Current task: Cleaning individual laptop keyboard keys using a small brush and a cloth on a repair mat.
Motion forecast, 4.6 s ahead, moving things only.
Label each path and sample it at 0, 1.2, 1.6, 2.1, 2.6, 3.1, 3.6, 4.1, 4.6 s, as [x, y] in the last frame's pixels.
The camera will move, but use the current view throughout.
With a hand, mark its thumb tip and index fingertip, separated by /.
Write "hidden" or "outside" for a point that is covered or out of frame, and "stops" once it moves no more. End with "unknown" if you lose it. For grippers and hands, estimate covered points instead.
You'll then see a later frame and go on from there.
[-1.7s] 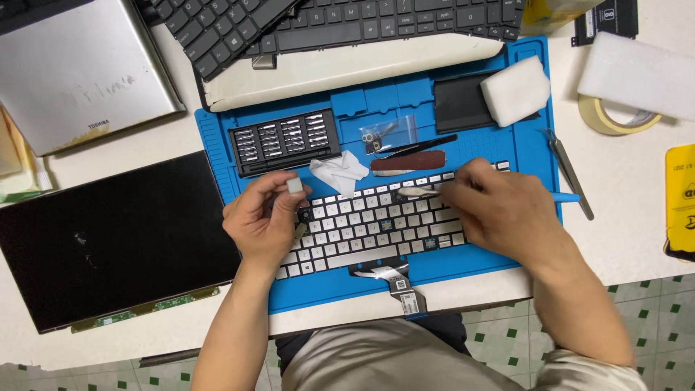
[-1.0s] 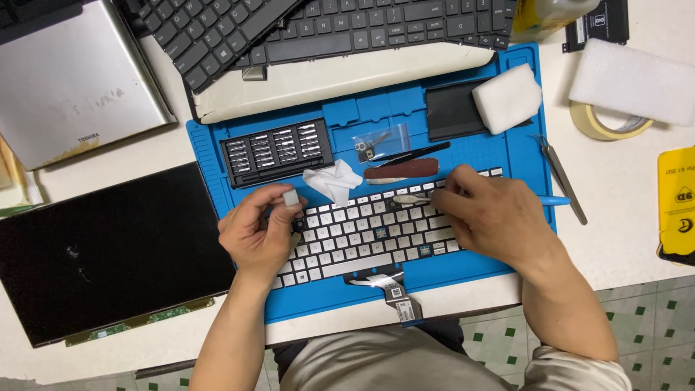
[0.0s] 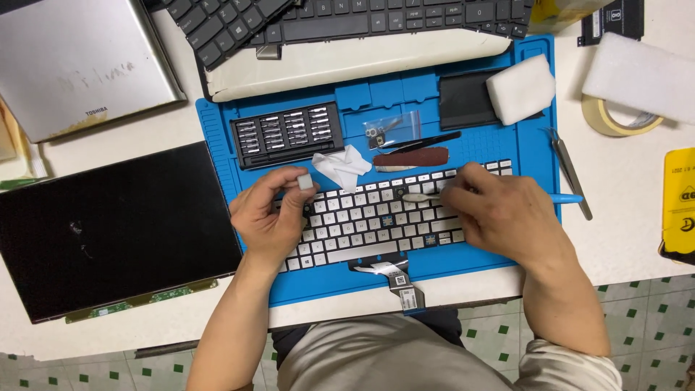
right hand: [461, 194]/[456, 211] [452, 187]/[445, 203] [450, 189]/[446, 203] [446, 187]/[444, 199] [445, 187]/[446, 200] [445, 189]/[449, 207] [464, 189]/[453, 194] [466, 180]/[464, 198] [457, 183]/[463, 205]

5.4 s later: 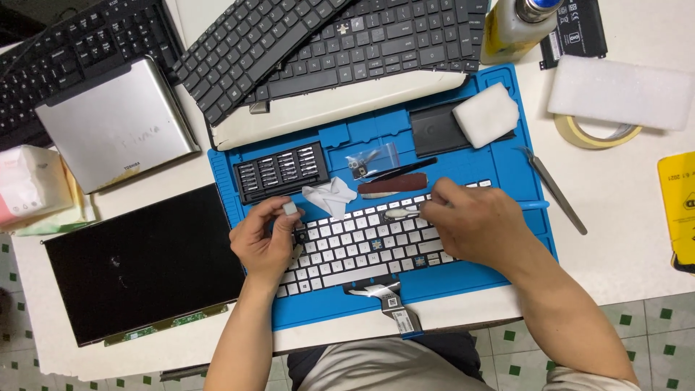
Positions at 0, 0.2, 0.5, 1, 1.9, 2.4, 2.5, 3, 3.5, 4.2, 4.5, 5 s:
right hand: [439, 203]/[437, 220] [435, 210]/[431, 228] [434, 209]/[431, 225] [435, 208]/[428, 225] [431, 207]/[426, 222] [429, 211]/[427, 225] [432, 209]/[429, 221] [436, 209]/[427, 218] [436, 210]/[426, 218] [431, 216]/[428, 224] [434, 211]/[431, 222] [432, 210]/[432, 225]

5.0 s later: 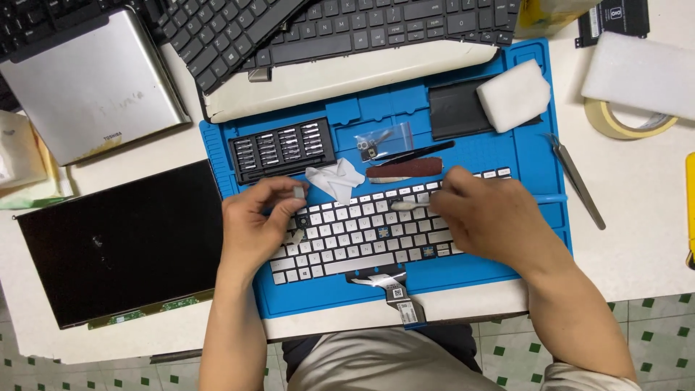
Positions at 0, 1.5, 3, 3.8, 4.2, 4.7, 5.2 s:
small silver keycap: [299, 192] [278, 183] [232, 192] [229, 191] [227, 197] stops
left hand: [301, 196]/[298, 185] [284, 185]/[276, 173] [241, 193]/[225, 182] [237, 192]/[222, 179] [237, 199]/[221, 186] stops

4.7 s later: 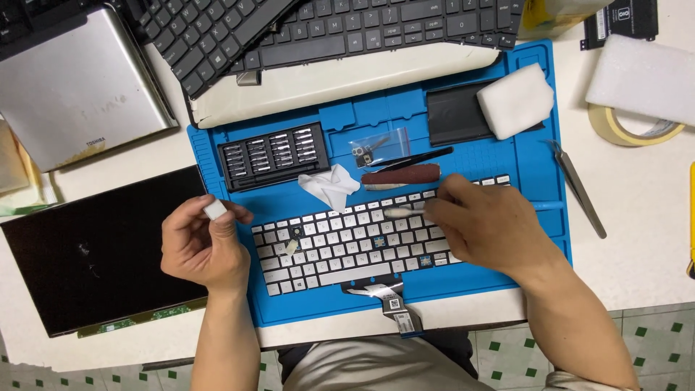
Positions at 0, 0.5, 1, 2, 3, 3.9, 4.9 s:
blue and white toothbrush: [421, 211] [422, 208] [425, 209] [422, 217] [691, 135] outside outside
small silver keycap: [215, 209] [217, 207] [222, 206] [223, 206] [231, 217] [240, 215] [245, 206]
left hand: [226, 211]/[209, 197] [227, 209]/[210, 196] [231, 207]/[215, 194] [234, 209]/[217, 195] [238, 221]/[226, 211] [246, 217]/[237, 207] [251, 208]/[242, 199]
right hand: [436, 209]/[439, 224] [437, 205]/[439, 221] [443, 207]/[439, 220] [439, 215]/[435, 225] outside [614, 7]/outside outside

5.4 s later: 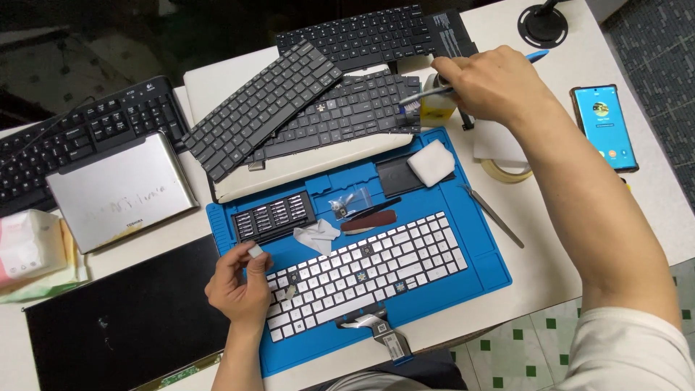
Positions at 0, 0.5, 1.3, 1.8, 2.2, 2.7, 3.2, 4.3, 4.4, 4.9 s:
blue and white toothbrush: [451, 89] [460, 43] [496, 86] [493, 87] [498, 86] [504, 94] [506, 99] [417, 230] [415, 230] [409, 241]
right hand: [457, 94]/[445, 67] [462, 55]/[436, 45] [501, 94]/[499, 82] [501, 94]/[496, 84] [503, 91]/[500, 78] [511, 104]/[501, 86] [512, 112]/[506, 87] [419, 235]/[409, 225] [416, 234]/[410, 227] [416, 239]/[405, 237]

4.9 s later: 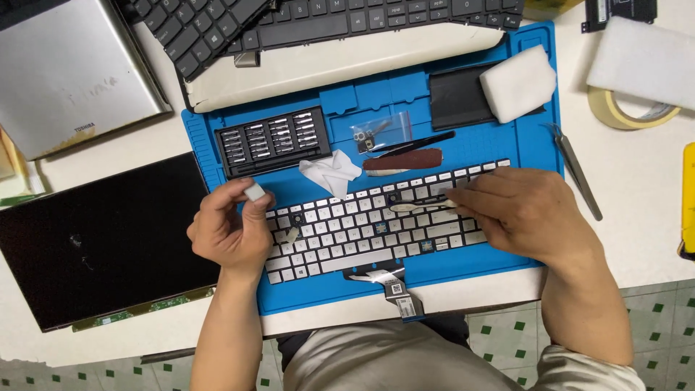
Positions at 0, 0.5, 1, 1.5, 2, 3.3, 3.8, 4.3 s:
blue and white toothbrush: [453, 201] [455, 196] [456, 197] [451, 230] [441, 229] [436, 226] [440, 220] [453, 224]
small silver keycap: [254, 192] [250, 191] [248, 190] [251, 208] [261, 212] [264, 209] stops
left hand: [263, 193]/[248, 185] [256, 192]/[244, 184] [258, 191]/[239, 179] [258, 207]/[243, 196] [266, 212]/[253, 203] [271, 207]/[257, 200] stops
right hand: [462, 200]/[448, 196] [478, 195]/[457, 190] [462, 195]/[457, 197] [457, 239]/[452, 226] [451, 240]/[446, 231] [453, 235]/[439, 230] [460, 231]/[443, 225] [471, 234]/[457, 228]

